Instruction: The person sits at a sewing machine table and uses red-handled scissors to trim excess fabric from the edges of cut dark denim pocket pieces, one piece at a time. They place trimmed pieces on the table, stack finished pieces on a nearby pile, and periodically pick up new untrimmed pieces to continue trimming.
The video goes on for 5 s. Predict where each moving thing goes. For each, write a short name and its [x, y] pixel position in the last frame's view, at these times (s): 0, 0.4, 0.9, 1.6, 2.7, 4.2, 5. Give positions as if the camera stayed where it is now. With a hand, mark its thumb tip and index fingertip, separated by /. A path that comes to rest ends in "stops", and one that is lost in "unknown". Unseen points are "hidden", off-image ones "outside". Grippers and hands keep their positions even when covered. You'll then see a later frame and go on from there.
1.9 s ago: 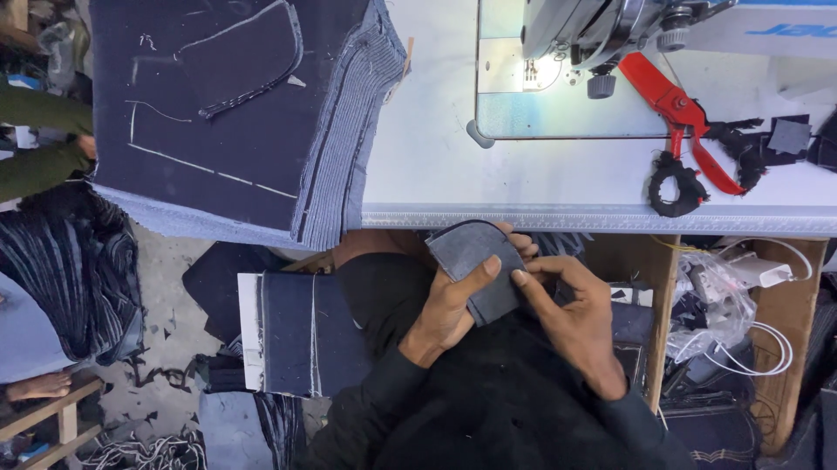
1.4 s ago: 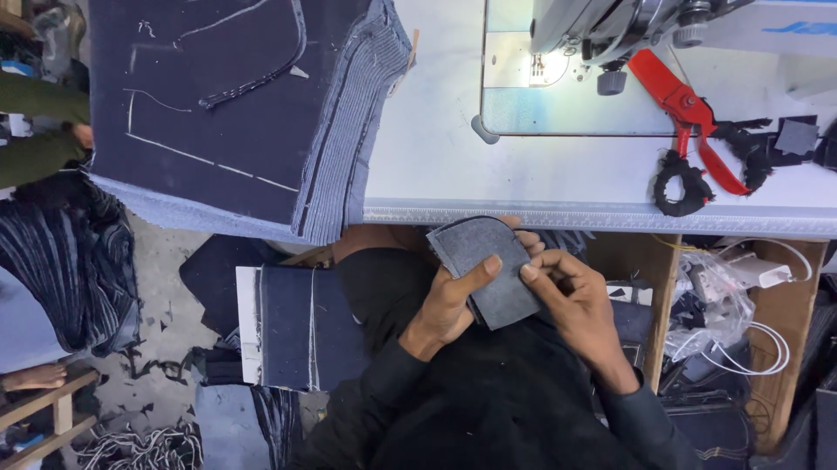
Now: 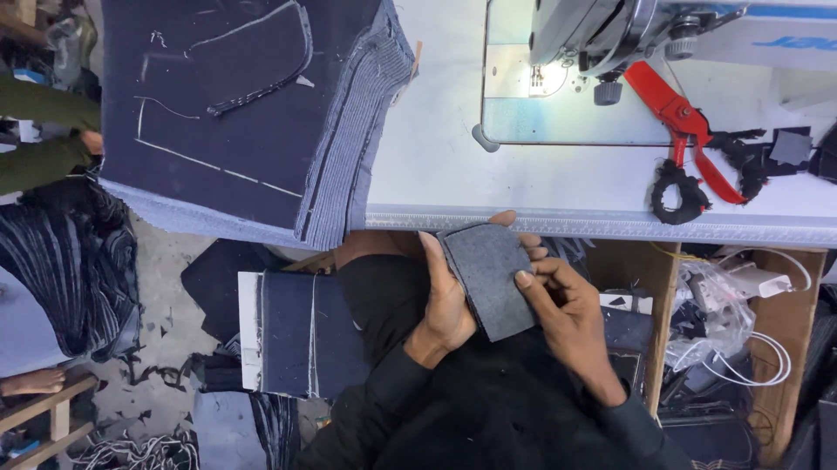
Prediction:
red-handled scissors: [687, 127] [687, 127] [687, 127] [687, 127] [687, 127] [637, 335] [584, 321]
curved denim pocket pieces: [492, 279] [492, 278] [488, 276] [497, 255] [578, 218] [605, 202] [611, 210]
left hand: [419, 233]/[511, 214] [424, 235]/[517, 219] [468, 236]/[521, 232] [494, 225]/[536, 211] [569, 260]/[552, 227] [600, 240]/[610, 226] [617, 257]/[620, 228]
right hand: [522, 279]/[520, 277] [520, 277]/[518, 275] [523, 281]/[553, 254] [514, 292]/[518, 282] [600, 255]/[625, 223] [651, 365]/[626, 375] [586, 357]/[595, 315]

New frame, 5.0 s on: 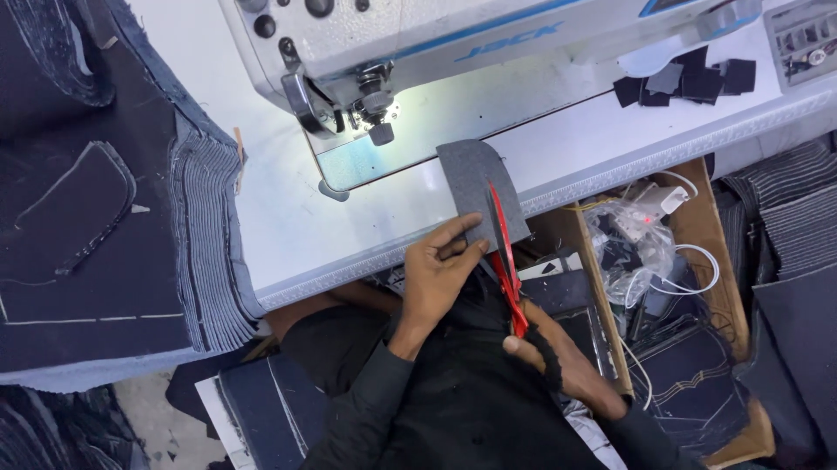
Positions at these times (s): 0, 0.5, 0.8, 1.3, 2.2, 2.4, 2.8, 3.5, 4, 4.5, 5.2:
red-handled scissors: [514, 298] [511, 290] [506, 275] [506, 264] [491, 198] [525, 202] [593, 267] [622, 223] [620, 218] [622, 214] [613, 209]
curved denim pocket pieces: [483, 196] [483, 190] [487, 198] [490, 200] [483, 148] [505, 141] stops
straight denim strip: hidden hidden hidden hidden hidden [465, 185] [548, 156] [606, 127] [591, 110] stops
left hand: [485, 246]/[480, 218] [482, 221]/[470, 186] [487, 230]/[476, 194] [485, 207]/[472, 168] [473, 167]/[460, 119] [475, 185]/[462, 148] [564, 159]/[566, 134] [609, 127]/[601, 130] [602, 113]/[600, 111] [592, 119]/[585, 121] [602, 110]/[601, 111]
right hand: [507, 341]/[508, 296] [497, 334]/[515, 341] [493, 327]/[514, 323] [493, 307]/[510, 312] [477, 245]/[495, 249] [509, 267]/[534, 277] [621, 305]/[599, 294] [633, 258]/[633, 275] [622, 263]/[629, 267] [635, 252]/[639, 274] [614, 259]/[629, 267]

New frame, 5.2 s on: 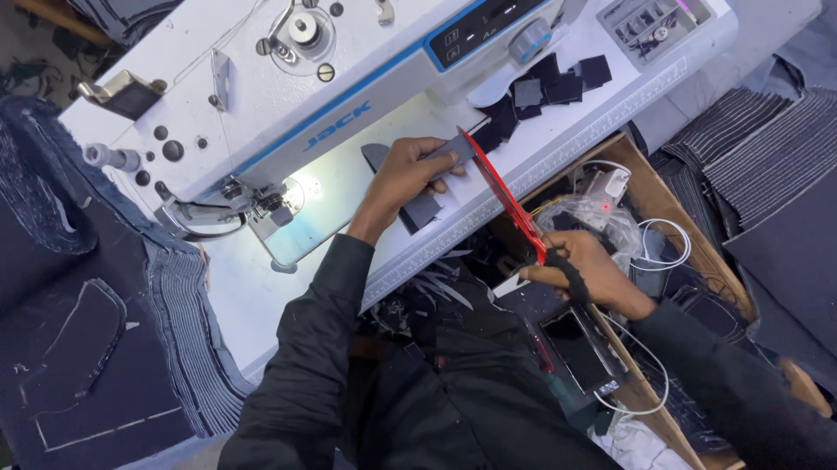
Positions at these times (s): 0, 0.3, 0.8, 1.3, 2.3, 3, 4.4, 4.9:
red-handled scissors: [526, 227] [526, 231] [516, 232] [516, 231] [516, 232] [507, 227] [432, 169] [432, 169]
curved denim pocket pieces: [407, 200] [407, 200] [407, 200] [407, 200] [407, 200] [407, 200] [433, 274] [427, 304]
left hand: [455, 156]/[464, 155] [452, 154]/[453, 148] [454, 160]/[460, 165] [445, 155]/[453, 156] [444, 152]/[451, 159] [448, 154]/[454, 165] [413, 319]/[411, 307] [369, 298]/[420, 285]
right hand: [524, 273]/[544, 276] [524, 266]/[540, 279] [512, 267]/[517, 266] [510, 278]/[524, 280] [515, 267]/[528, 281] [503, 277]/[520, 278] [434, 291]/[427, 299] [428, 319]/[415, 324]

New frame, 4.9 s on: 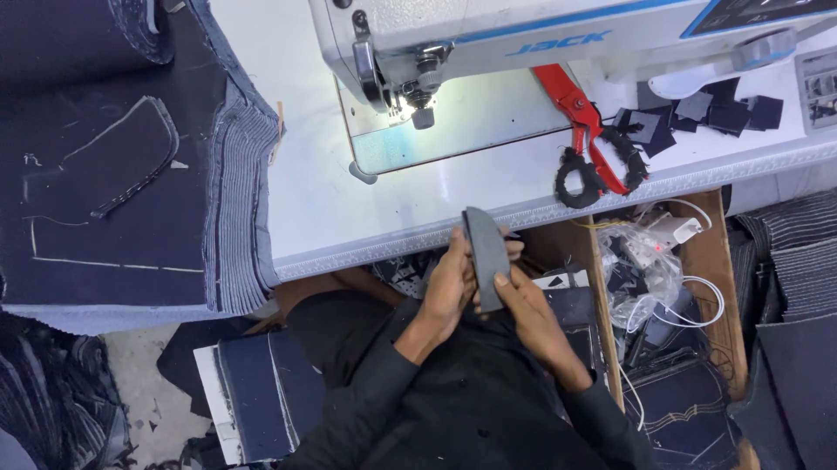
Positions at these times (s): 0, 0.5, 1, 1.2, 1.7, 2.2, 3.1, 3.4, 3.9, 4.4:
red-handled scissors: [585, 123] [585, 123] [585, 123] [585, 123] [585, 123] [585, 123] [592, 125] [559, 176] [532, 314] [520, 297]
curved denim pocket pieces: [488, 258] [472, 271] [478, 292] [478, 297] [484, 293] [490, 241] [476, 224] [478, 214] [495, 201] [497, 207]
left hand: [455, 230]/[505, 238] [441, 230]/[500, 239] [459, 248]/[499, 280] [466, 249]/[503, 287] [495, 267]/[510, 305] [474, 260]/[470, 239] [461, 258]/[469, 243] [474, 255]/[478, 239] [499, 241]/[496, 224] [504, 248]/[500, 223]
right hand: [500, 275]/[479, 274] [511, 284]/[517, 276] [500, 270]/[490, 237] [499, 272]/[488, 239] [497, 268]/[489, 263] [507, 202]/[509, 187] [592, 175]/[615, 152] [558, 227]/[560, 237] [525, 358]/[531, 354] [496, 351]/[510, 347]

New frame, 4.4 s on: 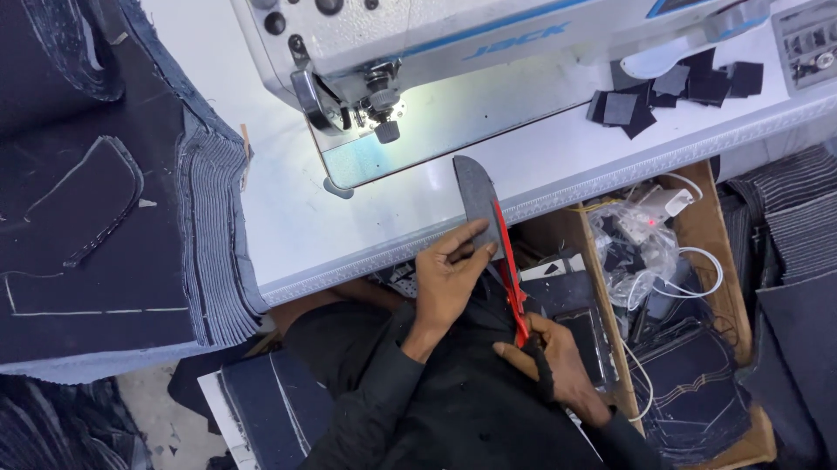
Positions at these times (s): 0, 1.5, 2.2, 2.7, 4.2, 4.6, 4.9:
red-handled scissors: [514, 294] [514, 290] [523, 288] [525, 284] [558, 264] [587, 227] [592, 212]
curved denim pocket pieces: [480, 208] [484, 240] [464, 249] [464, 250] [499, 179] [545, 142] [556, 137]
left hand: [491, 250]/[485, 224] [490, 247]/[484, 215] [475, 247]/[474, 225] [473, 256]/[483, 244] [508, 178]/[497, 149] [547, 146]/[550, 137] [558, 139]/[561, 127]
right hand: [497, 351]/[510, 345] [491, 339]/[518, 332] [524, 341]/[515, 318] [524, 329]/[530, 328] [559, 307]/[568, 318] [586, 271]/[598, 289] [587, 256]/[599, 276]

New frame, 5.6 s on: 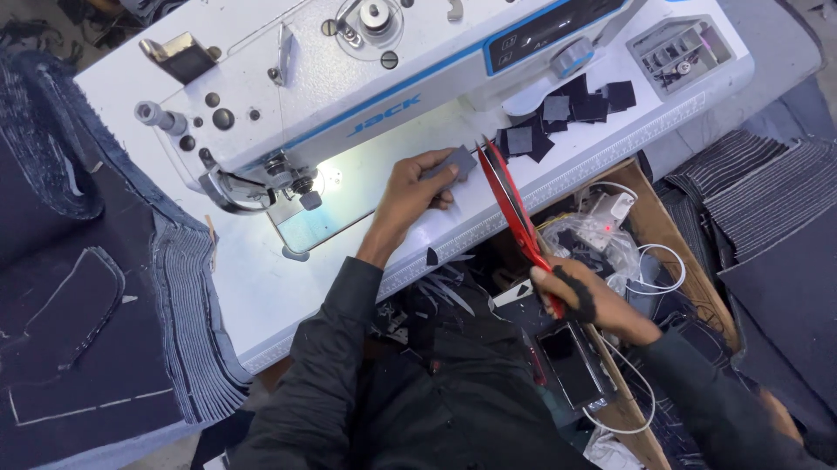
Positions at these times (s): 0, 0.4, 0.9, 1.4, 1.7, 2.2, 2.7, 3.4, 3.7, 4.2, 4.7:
red-handled scissors: [530, 245] [529, 238] [515, 238] [513, 239] [511, 243] [504, 245] [504, 242] [602, 242] [694, 77] [702, 5] [702, 5]
curved denim pocket pieces: [449, 170] [452, 170] [456, 170] [452, 172] [452, 168] [465, 164] [458, 164] hidden hidden hidden hidden
pile of small denim squares: [564, 115] [564, 115] [564, 115] [564, 115] [564, 115] [564, 115] [564, 115] [564, 115] [564, 115] [535, 119] [492, 147]
left hand: [454, 167]/[459, 152] [454, 173]/[456, 167] [458, 170]/[463, 167] [455, 169]/[459, 164] [448, 162]/[451, 164] [449, 167]/[457, 173] [454, 166]/[460, 172] [362, 310]/[354, 310] [455, 276]/[446, 257] [470, 195]/[453, 156] [476, 168]/[468, 123]
right hand: [531, 276]/[544, 292] [528, 272]/[550, 292] [516, 276]/[540, 291] [509, 286]/[522, 288] [512, 279]/[535, 295] [503, 274]/[525, 293] [499, 285]/[505, 282] [570, 295]/[581, 303] [667, 121]/[698, 136] [534, 121]/[579, 70] [475, 182]/[518, 104]

